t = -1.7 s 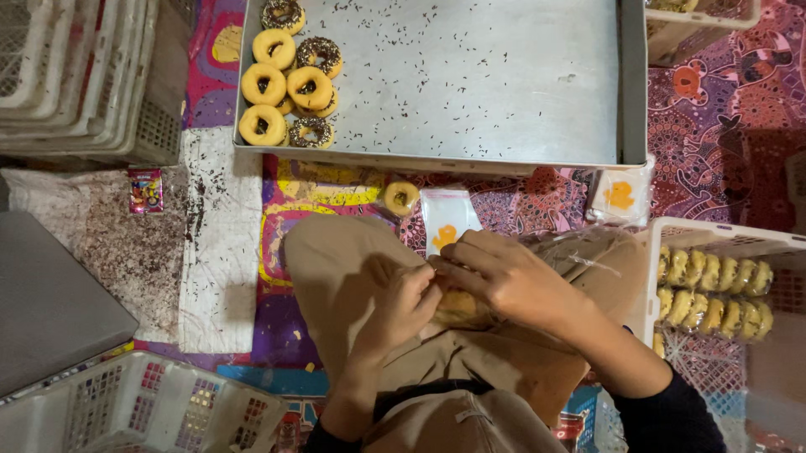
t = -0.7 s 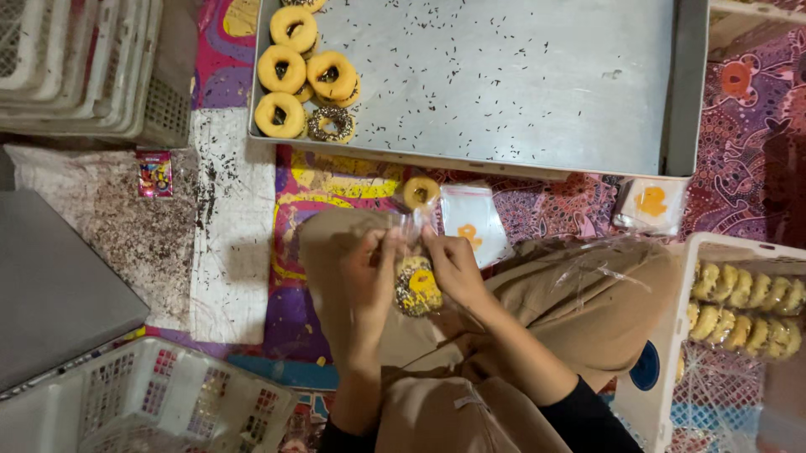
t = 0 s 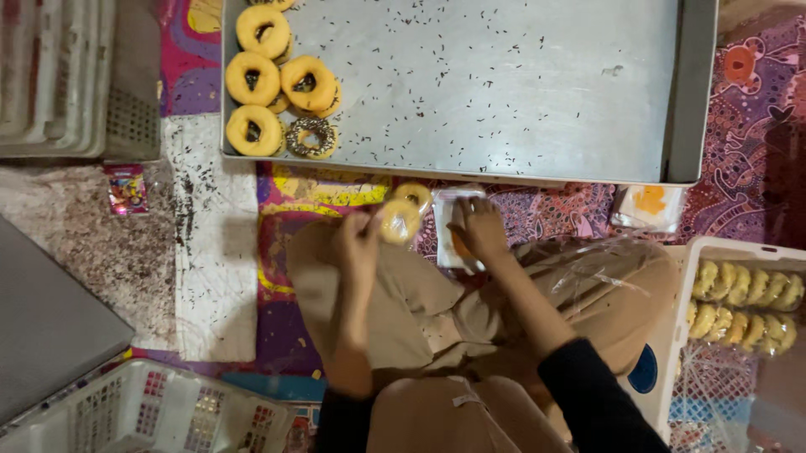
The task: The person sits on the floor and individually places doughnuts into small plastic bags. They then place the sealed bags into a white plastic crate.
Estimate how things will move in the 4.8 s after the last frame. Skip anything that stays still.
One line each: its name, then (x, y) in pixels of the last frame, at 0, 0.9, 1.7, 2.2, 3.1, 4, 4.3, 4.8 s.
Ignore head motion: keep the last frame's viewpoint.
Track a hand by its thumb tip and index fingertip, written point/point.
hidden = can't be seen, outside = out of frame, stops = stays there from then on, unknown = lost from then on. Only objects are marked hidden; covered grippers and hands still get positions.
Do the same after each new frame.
bagged doughnut: (398, 221) (691, 360) hidden hidden hidden hidden hidden hidden
bagged doughnut: (413, 196) (766, 358) hidden hidden hidden hidden hidden hidden
doughnut with chocolate sprinkles: (307, 83) (307, 83) (307, 83) (307, 83) (290, 80) (408, 267) (462, 349) (440, 334)
small clear plastic bag: hidden hidden (471, 234) (451, 230) (277, 216) (407, 261) (460, 331) (439, 321)
left hand: (378, 216)/(368, 224) (481, 312)/(512, 266) (456, 272)/(446, 250) (445, 220)/(426, 208) (245, 229)/(260, 218) (380, 239)/(373, 214) (446, 306)/(454, 292) (420, 312)/(431, 299)
right hand: (451, 223)/(460, 209) (661, 361)/(748, 360) (571, 281)/(572, 260) (457, 232)/(459, 230) (288, 97)/(318, 72) (431, 300)/(419, 288) (448, 314)/(450, 295) (516, 263)/(507, 244)

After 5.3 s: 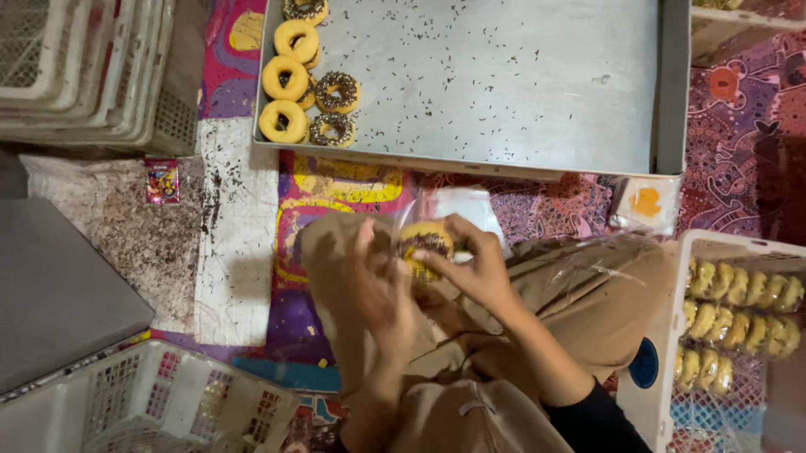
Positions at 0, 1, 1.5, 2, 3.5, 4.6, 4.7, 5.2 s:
doughnut with chocolate sprinkles: (424, 248) (367, 253) (406, 191) (415, 196) stops
doughnut with chocolate sprinkles: (336, 92) (336, 92) (336, 92) (336, 92) (476, 287) (398, 235) (421, 233) (405, 258)
small clear plastic bag: (424, 244) (367, 257) (406, 193) (415, 197) stops
left hand: (403, 258)/(383, 231) (345, 252)/(338, 259) (401, 198)/(381, 182) (425, 236)/(421, 205) (462, 258)/(454, 237) (390, 240)/(372, 212) (422, 261)/(386, 222) (390, 212)/(390, 224)
right hand: (420, 252)/(425, 230) (397, 258)/(394, 269) (455, 221)/(459, 216) (444, 249)/(444, 198) (465, 261)/(462, 244) (527, 244)/(524, 194) (453, 257)/(459, 205) (420, 218)/(417, 226)

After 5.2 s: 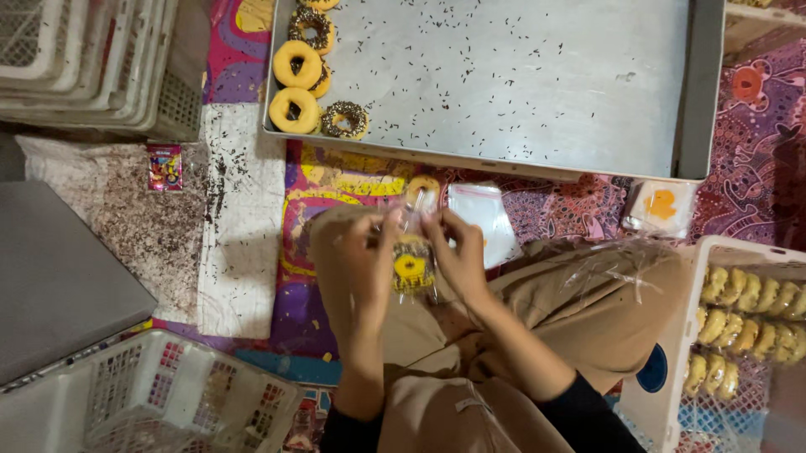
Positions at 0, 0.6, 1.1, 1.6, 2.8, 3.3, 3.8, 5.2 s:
doughnut with chocolate sprinkles: (411, 264) (383, 233) (415, 194) stops
doughnut with chocolate sprinkles: (344, 121) (344, 121) (344, 121) (344, 121) (334, 118) (341, 198) (484, 300) (420, 294)
small clear plastic bag: hidden (477, 226) (458, 233) (481, 240) (288, 202) (342, 201) (476, 286) (418, 281)
left hand: (397, 217)/(396, 228) (373, 237)/(356, 241) (444, 226)/(433, 215) (469, 213)/(469, 211) (258, 213)/(281, 188) (322, 201)/(335, 165) (436, 275)/(435, 244) (397, 241)/(402, 254)
right hand: (427, 221)/(422, 230) (444, 241)/(449, 238) (470, 246)/(468, 243) (521, 253)/(514, 245) (371, 147)/(359, 111) (383, 236)/(384, 199) (460, 268)/(456, 260) (435, 242)/(431, 257)

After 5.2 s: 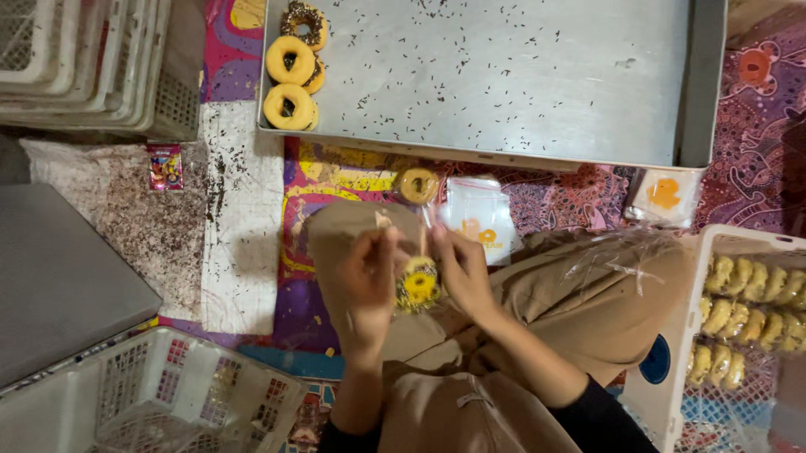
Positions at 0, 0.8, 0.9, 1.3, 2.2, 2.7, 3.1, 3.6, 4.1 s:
doughnut with chocolate sprinkles: (417, 284) (413, 200) (414, 207) (499, 251) hidden hidden hidden hidden hidden
small clear plastic bag: (417, 272) (413, 200) (414, 206) (515, 250) hidden hidden hidden hidden hidden
left hand: (394, 231)/(400, 244) (401, 196)/(388, 189) (401, 194)/(392, 188) (497, 274)/(493, 233) (454, 263)/(459, 260) (450, 264)/(455, 261) (430, 248)/(429, 244) (464, 261)/(455, 231) (476, 222)/(477, 224)
right hand: (435, 232)/(430, 248) (419, 207)/(439, 204) (417, 207)/(439, 199) (509, 265)/(535, 230) (805, 442)/outside (725, 419)/(681, 393) (738, 379)/(739, 370) (463, 222)/(460, 207) (482, 249)/(475, 240)

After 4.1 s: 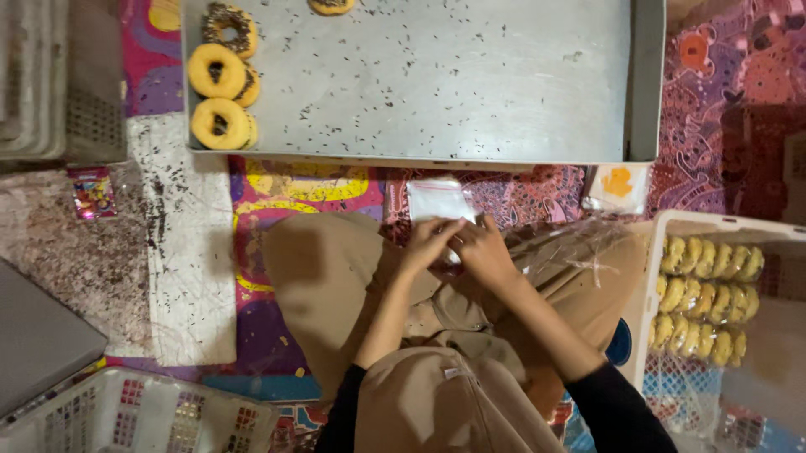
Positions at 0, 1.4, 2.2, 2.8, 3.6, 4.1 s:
doughnut with chocolate sprinkles: (219, 125) (283, 184) (426, 318) (440, 334) (383, 297) (328, 243)
small clear plastic bag: (447, 239) (280, 225) (413, 296) (436, 322) (382, 290) (328, 246)
left hand: (454, 221)/(455, 222) (241, 233)/(261, 203) (385, 269)/(370, 241) (423, 305)/(422, 296) (333, 286)/(338, 261) (302, 266)/(297, 265)
right hand: (461, 249)/(454, 240) (285, 210)/(295, 154) (418, 301)/(403, 288) (444, 327)/(427, 301) (380, 306)/(374, 279) (355, 251)/(353, 257)

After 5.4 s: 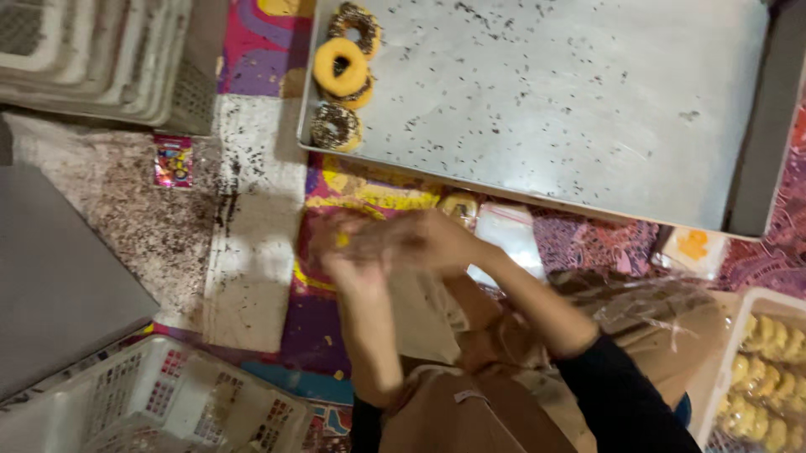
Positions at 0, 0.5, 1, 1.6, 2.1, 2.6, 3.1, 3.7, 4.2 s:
doughnut with chocolate sprinkles: (335, 127) (349, 116) (372, 228) (505, 383) (494, 362) (513, 304) (454, 276) (452, 202) (456, 208)
small clear plastic bag: (355, 239) (300, 206) (368, 230) (505, 374) (499, 356) (512, 305) (455, 273) (452, 205) (456, 209)
left hand: (323, 231)/(341, 218) (274, 209)/(294, 194) (344, 221)/(342, 178) (494, 318)/(498, 304) (479, 325)/(481, 319) (500, 372)/(455, 312) (424, 261)/(424, 265) (437, 210)/(425, 209) (500, 238)/(489, 237)
right hand: (386, 251)/(378, 217) (375, 146)/(382, 117) (411, 260)/(421, 225) (506, 323)/(514, 303) (572, 292)/(571, 276) (498, 312)/(515, 289) (479, 248)/(472, 254) (489, 239)/(504, 216) (510, 261)/(500, 251)

